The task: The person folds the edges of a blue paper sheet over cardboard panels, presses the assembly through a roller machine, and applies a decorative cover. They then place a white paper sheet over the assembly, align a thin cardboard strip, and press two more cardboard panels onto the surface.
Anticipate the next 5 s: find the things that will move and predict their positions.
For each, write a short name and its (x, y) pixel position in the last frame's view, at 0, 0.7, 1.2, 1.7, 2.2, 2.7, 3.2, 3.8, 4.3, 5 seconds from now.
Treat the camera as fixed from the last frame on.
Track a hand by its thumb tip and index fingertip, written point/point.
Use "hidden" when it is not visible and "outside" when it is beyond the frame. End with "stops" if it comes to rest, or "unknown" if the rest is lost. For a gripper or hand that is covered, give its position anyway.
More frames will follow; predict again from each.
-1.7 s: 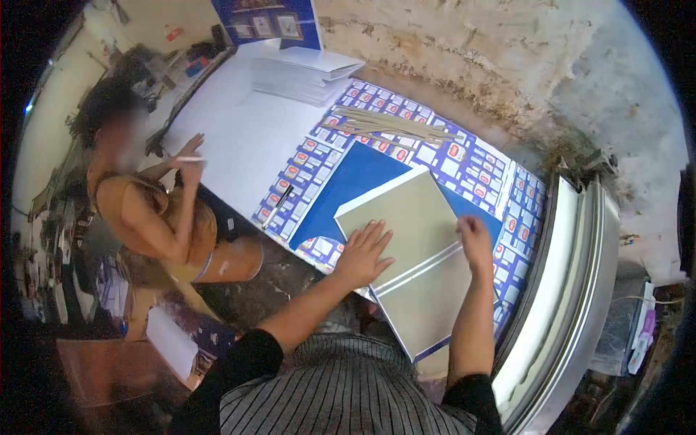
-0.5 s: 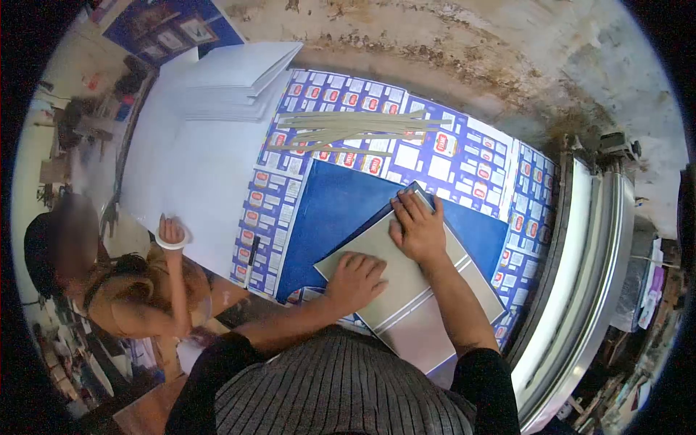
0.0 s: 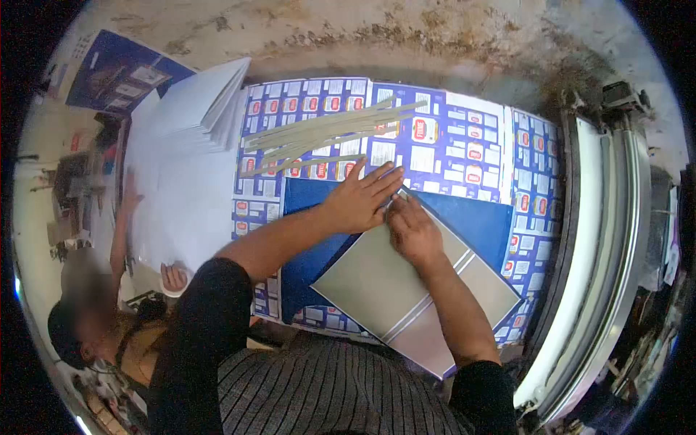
blue hardcover book case lined with cardboard panels: (426, 296) (417, 298) (411, 306) (415, 298) (415, 301) (422, 305) (421, 316) (447, 363) (379, 287) (397, 302)
left hand: (383, 208)/(397, 176) (367, 292)/(388, 260) (357, 269)/(377, 262) (379, 284)/(387, 242) (339, 208)/(367, 215) (343, 263)/(351, 253) (319, 304)/(323, 274) (221, 251)/(214, 236) (271, 208)/(256, 200) (491, 248)/(485, 241)
right hand: (398, 221)/(391, 208) (403, 217)/(400, 203) (401, 215)/(397, 202) (402, 216)/(397, 199) (405, 216)/(397, 198) (453, 371)/(471, 365) (454, 388)/(465, 382) (557, 384)/(574, 379) (489, 250)/(496, 230) (489, 265)/(494, 253)

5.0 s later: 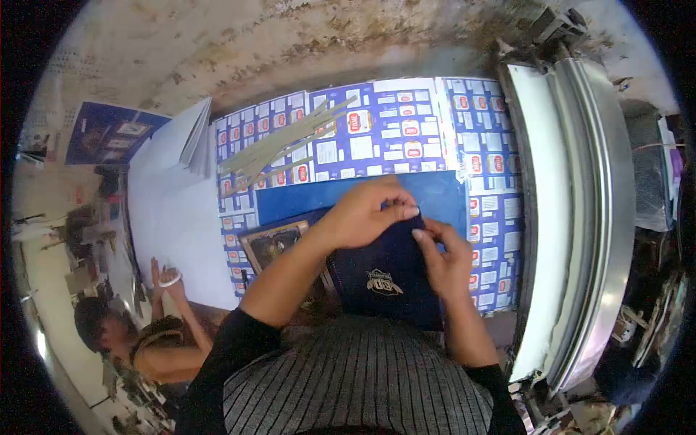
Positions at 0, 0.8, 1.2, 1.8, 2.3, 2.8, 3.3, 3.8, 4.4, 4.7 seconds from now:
blue hardcover book case lined with cardboard panels: (332, 272) (327, 325) (361, 260) (354, 256) (349, 262) (350, 260) (348, 264) (356, 260) (292, 293) (271, 302)
left hand: (411, 211)/(407, 207) (401, 297)/(412, 270) (313, 257)/(298, 234) (326, 271)/(310, 247) (323, 274)/(306, 250) (324, 272)/(307, 246) (321, 273)/(305, 250) (271, 250)/(268, 247) (201, 296)/(204, 294) (182, 307)/(185, 302)
right hand: (418, 228)/(425, 217) (408, 303)/(418, 288) (429, 230)/(439, 207) (353, 191)/(365, 166) (364, 306)/(371, 289) (345, 191)/(344, 166) (357, 311)/(359, 293) (448, 254)/(462, 244) (430, 308)/(436, 300) (427, 312)/(437, 306)

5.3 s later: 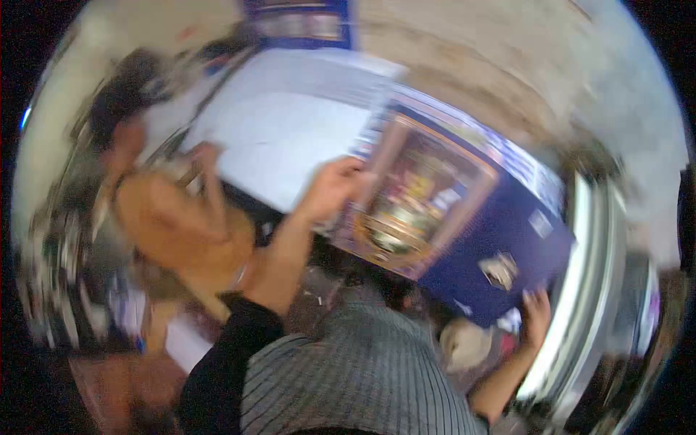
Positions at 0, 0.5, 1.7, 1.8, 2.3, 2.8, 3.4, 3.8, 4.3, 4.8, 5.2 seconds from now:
blue hardcover book case lined with cardboard panels: (462, 223) (337, 281) (335, 417) (357, 434) (375, 434) (325, 423) outside (268, 423) outside (219, 400) (180, 397)
left hand: (372, 173)/(371, 172) (257, 326)/(255, 321) (308, 413)/(312, 396) (326, 434)/outside outside outside/(306, 423) outside/(260, 428) (225, 431)/(227, 419) outside outside (199, 428)/(202, 417)
right hand: (525, 291)/(531, 277) (459, 253)/(459, 237) (398, 432)/(377, 433) (420, 432)/outside (438, 421)/(434, 434) outside/(331, 429) outside/(350, 419) (344, 404)/(335, 385) outside (138, 368)/(141, 354) (138, 353)/(142, 340)

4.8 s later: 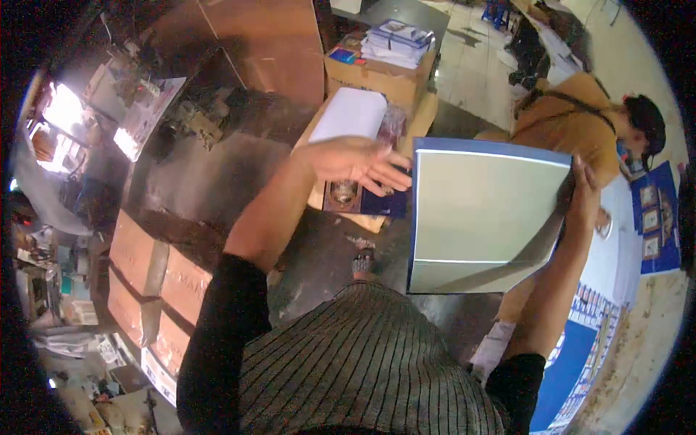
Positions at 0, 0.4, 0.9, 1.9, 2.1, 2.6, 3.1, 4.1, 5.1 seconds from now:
blue hardcover book case lined with cardboard panels: (484, 223) (430, 138) (351, 168) (353, 205) (363, 205) (368, 198) (364, 192) (346, 175) (346, 50)
left hand: (389, 147)/(409, 165) (385, 159)/(392, 163) (328, 191)/(329, 191) (334, 221)/(335, 221) (353, 221)/(350, 220) (347, 217)/(349, 219) (348, 211)/(349, 215) (354, 228)/(354, 228) (315, 110)/(317, 102)
right hand: (577, 153)/(570, 153) (510, 106)/(509, 111) (408, 120)/(404, 125) (394, 188)/(396, 191) (399, 184)/(404, 186) (407, 178)/(411, 176) (362, 153)/(365, 144) (330, 130)/(333, 132) outside

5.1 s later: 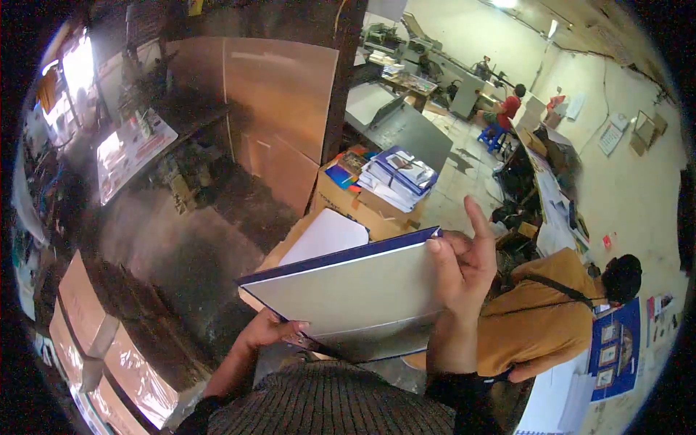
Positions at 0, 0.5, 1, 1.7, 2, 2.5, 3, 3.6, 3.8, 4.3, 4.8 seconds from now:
blue hardcover book case lined with cardboard panels: (359, 302) (361, 284) (359, 292) (355, 273) (357, 274) (358, 277) (352, 263) (340, 261) (316, 242) (326, 232) (335, 237)
left hand: (303, 324)/(306, 310) (302, 305)/(307, 290) (302, 298)/(308, 284) (296, 291)/(302, 275) (297, 292)/(303, 276) (298, 294)/(303, 275) (288, 288)/(293, 271) (269, 283)/(272, 268) (259, 276)/(262, 267) (267, 263)/(268, 263) (275, 260)/(278, 256)
right hand: (433, 239)/(452, 209) (453, 245)/(449, 236) (426, 255)/(434, 248) (432, 270)/(437, 250) (429, 272)/(437, 253) (428, 272)/(437, 252) (429, 284)/(430, 269) (426, 281)/(432, 264) (439, 277)/(447, 262) (453, 236)/(456, 231) (455, 231)/(456, 227)

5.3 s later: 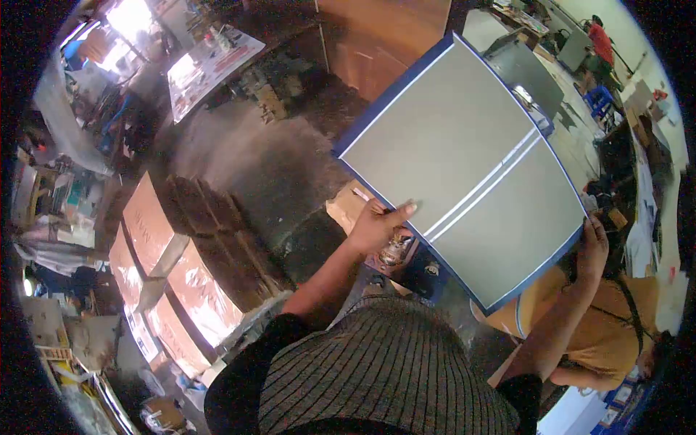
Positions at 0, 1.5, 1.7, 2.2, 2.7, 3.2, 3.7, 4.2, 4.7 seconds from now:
blue hardcover book case lined with cardboard panels: (478, 185) (474, 182) (476, 215) (482, 239) (496, 235) (537, 242) (500, 152) (487, 222) (486, 317)
left hand: (412, 202)/(414, 199) (404, 208)/(405, 194) (412, 234)/(419, 212) (418, 266)/(434, 251) (460, 294)/(480, 278) (506, 198)/(501, 192) (423, 138)/(430, 133) (430, 209)/(432, 203) (410, 288)/(417, 278)
right hand: (588, 220)/(587, 214) (591, 225)/(596, 206) (560, 194)/(558, 173) (546, 206)/(540, 181) (578, 209)/(565, 182) (570, 179)/(563, 158) (558, 220)/(559, 210) (523, 256)/(528, 248) (491, 347)/(495, 346)

